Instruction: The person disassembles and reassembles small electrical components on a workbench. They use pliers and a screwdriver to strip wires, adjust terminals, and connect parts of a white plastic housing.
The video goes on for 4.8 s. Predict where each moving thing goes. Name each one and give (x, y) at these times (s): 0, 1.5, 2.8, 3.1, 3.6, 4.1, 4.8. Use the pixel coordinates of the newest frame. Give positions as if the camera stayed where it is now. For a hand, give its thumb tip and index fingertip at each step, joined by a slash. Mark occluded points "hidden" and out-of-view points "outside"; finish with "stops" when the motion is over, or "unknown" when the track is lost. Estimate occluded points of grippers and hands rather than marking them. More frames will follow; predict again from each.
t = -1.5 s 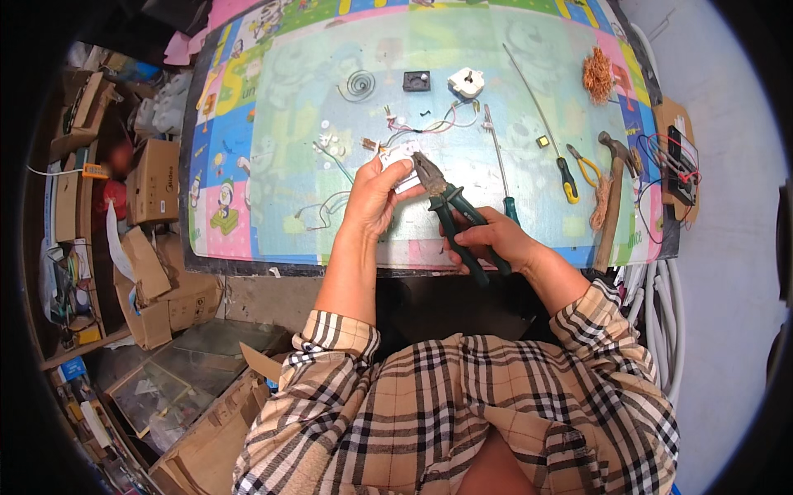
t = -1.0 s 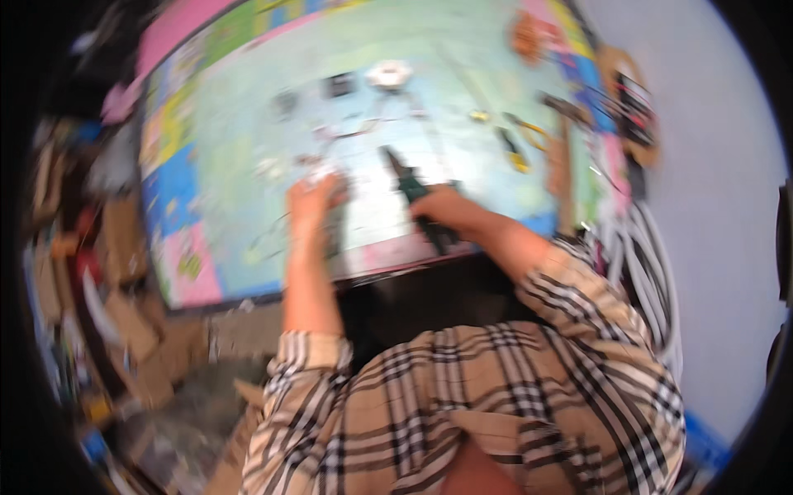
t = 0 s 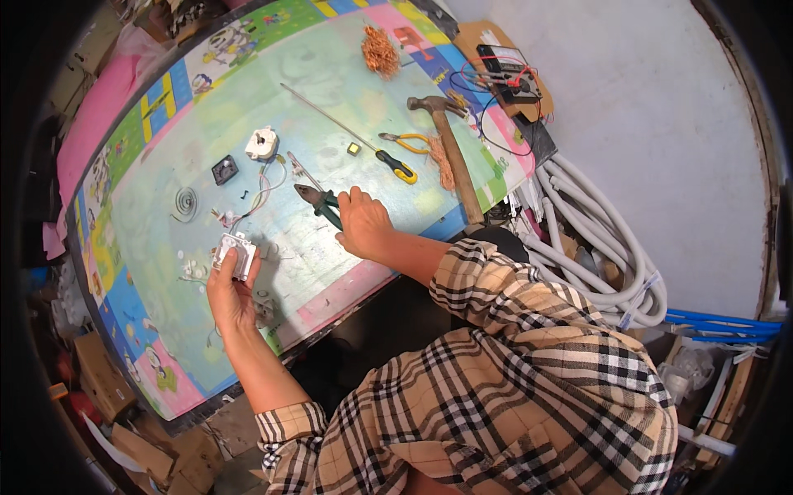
white plastic housing: (235, 256) (261, 249) (243, 279) (250, 286) (241, 265) (220, 263) (215, 264)
left hand: (230, 250)/(233, 243) (261, 245)/(264, 242) (248, 283)/(240, 266) (231, 281)/(235, 273) (238, 267)/(235, 260) (222, 280)/(205, 257) (212, 280)/(205, 257)
right hand: (340, 233)/(348, 205) (425, 24)/(432, 27) (328, 229)/(328, 225) (372, 194)/(374, 193) (343, 242)/(328, 195) (343, 247)/(327, 196) (339, 222)/(342, 193)

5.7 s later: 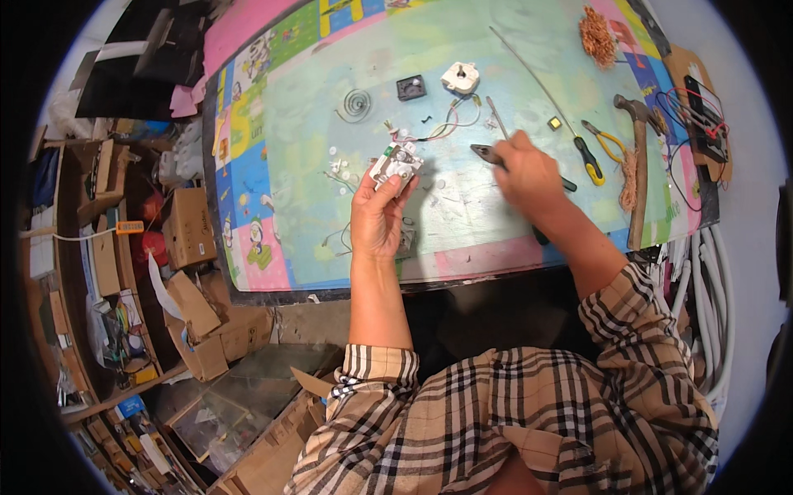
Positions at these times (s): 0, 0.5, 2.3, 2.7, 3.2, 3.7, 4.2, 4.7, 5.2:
green-handled pliers: (502, 158) (546, 174) stops
white plastic housing: (396, 165) (431, 170) (421, 166) (440, 165) (417, 164) stops
left hand: (396, 176)/(392, 156) (437, 180)/(433, 161) (426, 179)/(413, 158) (426, 192)/(429, 158) (419, 174)/(411, 155) (422, 175)/(419, 159) (402, 171)/(409, 160) (407, 180)/(408, 158) (413, 185)/(403, 158)
right hand: (502, 170)/(502, 159) (452, 161)/(455, 154) (455, 163)/(445, 154) (453, 171)/(428, 155) (443, 167)/(440, 154) (452, 165)/(443, 146) (455, 152)/(450, 154) (455, 153)/(454, 148) (455, 153)/(457, 149)

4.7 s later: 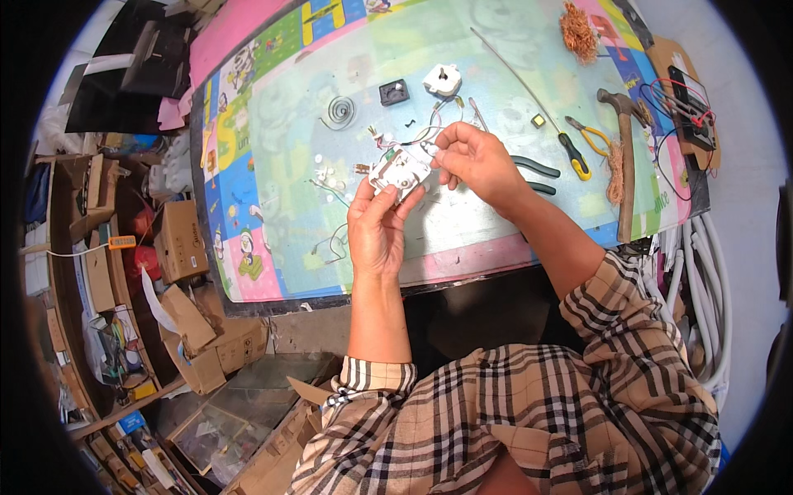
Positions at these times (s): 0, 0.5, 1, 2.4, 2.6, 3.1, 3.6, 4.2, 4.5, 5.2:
white plastic housing: (400, 172) (399, 172) (398, 174) (397, 170) (399, 170) (402, 172) (405, 171) (412, 172) stops
small white plastic lever piece: (429, 148) (427, 150) (447, 136) (448, 129) (447, 135) (442, 138) (426, 155) (427, 157) stops
left hand: (391, 185)/(391, 163) (398, 190)/(387, 163) (393, 199)/(395, 195) (387, 183)/(380, 172) (384, 180)/(388, 167) (388, 184)/(394, 166) (404, 184)/(396, 166) (410, 186)/(404, 167) (415, 188)/(408, 166) (420, 189)/(411, 166)
right hand: (438, 156)/(436, 151) (438, 155)/(440, 152) (453, 143)/(460, 137) (449, 146)/(440, 115) (446, 150)/(436, 120) (449, 144)/(436, 132) (436, 157)/(438, 159) (434, 158)/(435, 160) (438, 161)/(443, 163) (442, 161)/(446, 163)

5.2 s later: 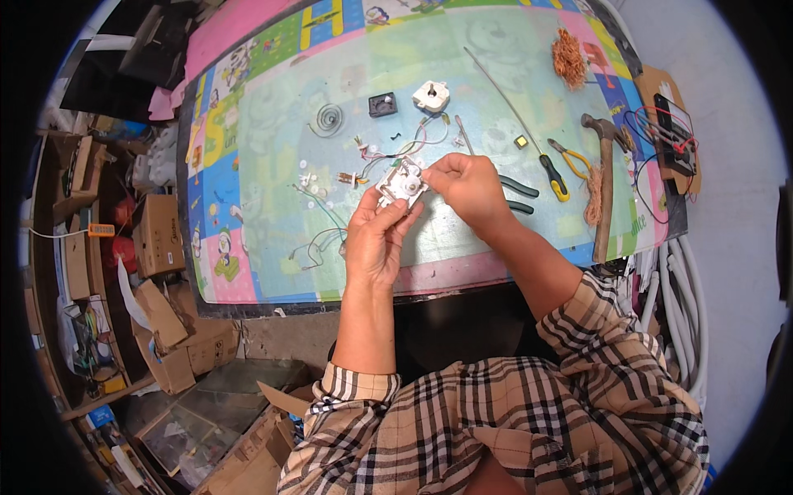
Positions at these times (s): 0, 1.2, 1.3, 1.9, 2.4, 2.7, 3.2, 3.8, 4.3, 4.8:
small white plastic lever piece: (415, 171) (419, 165) (417, 167) (421, 163) (422, 165) (422, 161) (472, 130) (438, 145) (418, 165) (418, 167)
right hand: (425, 175)/(429, 177) (434, 170)/(434, 172) (432, 171)/(433, 172) (433, 169)/(433, 171) (430, 168)/(430, 173) (435, 162)/(431, 171) (471, 143)/(473, 148) (448, 144)/(445, 162) (432, 162)/(431, 173) (432, 163)/(436, 171)

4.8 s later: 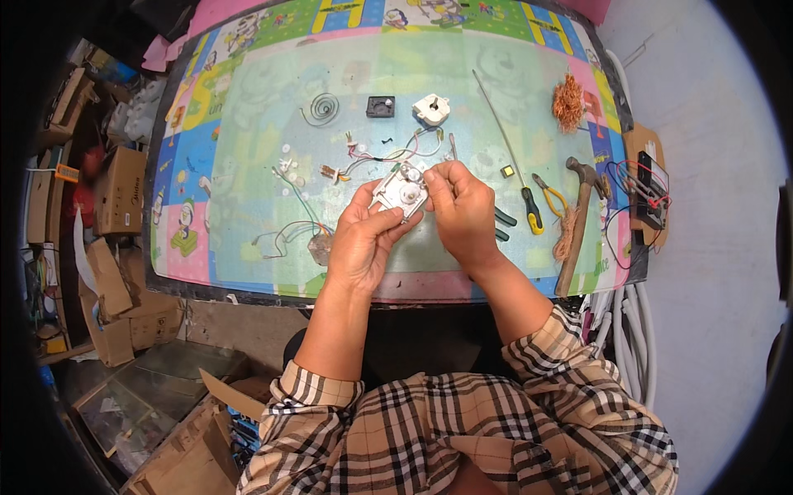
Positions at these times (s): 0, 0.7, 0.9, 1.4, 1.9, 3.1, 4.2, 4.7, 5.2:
white plastic housing: (401, 193) (402, 192) (402, 192) (397, 193) (395, 188) (378, 178) hidden (391, 186) (387, 186)
small white plastic lever piece: (414, 174) (437, 169) (444, 168) (429, 175) (416, 170) (436, 167) (415, 176) stops
left hand: (400, 208)/(391, 178) (397, 208)/(399, 178) (390, 207)/(398, 179) (384, 208)/(393, 178) (379, 202)/(388, 177) (359, 188)/(369, 170) unknown
right hand: (429, 174)/(430, 183) (428, 178)/(433, 176) (436, 173)/(437, 167) (434, 182)/(429, 169) (438, 181)/(432, 169) (443, 173)/(436, 164) (424, 185)/(421, 172) stops

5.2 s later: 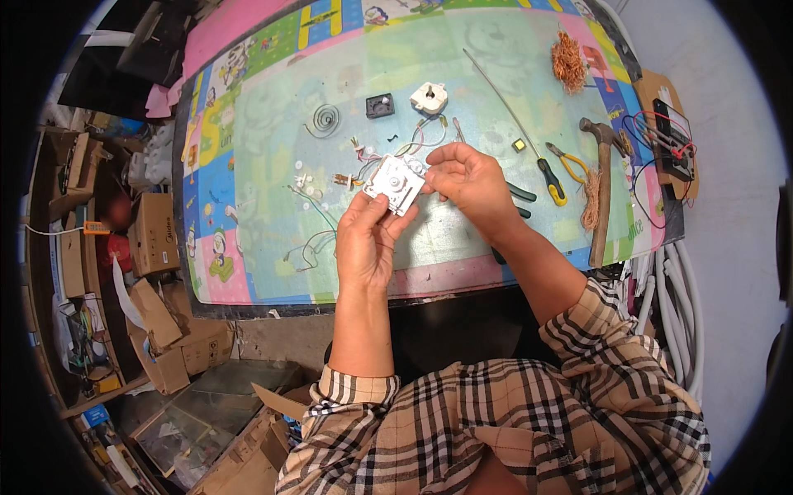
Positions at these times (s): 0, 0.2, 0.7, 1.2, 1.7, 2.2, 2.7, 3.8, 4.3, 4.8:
white plastic housing: (394, 184) (396, 183) (359, 170) (359, 181) (363, 198) (353, 195) (356, 196) (402, 206) (407, 206) (412, 205)
small white plastic lever piece: (416, 167) (420, 167) (400, 196) (394, 216) (394, 223) (387, 221) (386, 221) (424, 194) stops
left hand: (381, 194)/(388, 180) (380, 193)/(389, 181) (344, 187)/(359, 172) (330, 196)/(347, 174) (329, 211)/(335, 179) (320, 208)/(328, 181) (325, 208)/(332, 183) (381, 197)/(390, 185) (392, 199)/(394, 180) (392, 198)/(401, 179)
right hand: (429, 174)/(427, 163) (432, 172)/(426, 161) (417, 197)/(419, 179) (420, 219)/(408, 210) (415, 222)/(407, 210) (407, 215)/(408, 203) (399, 217)/(398, 220) (430, 180)/(428, 181) stops

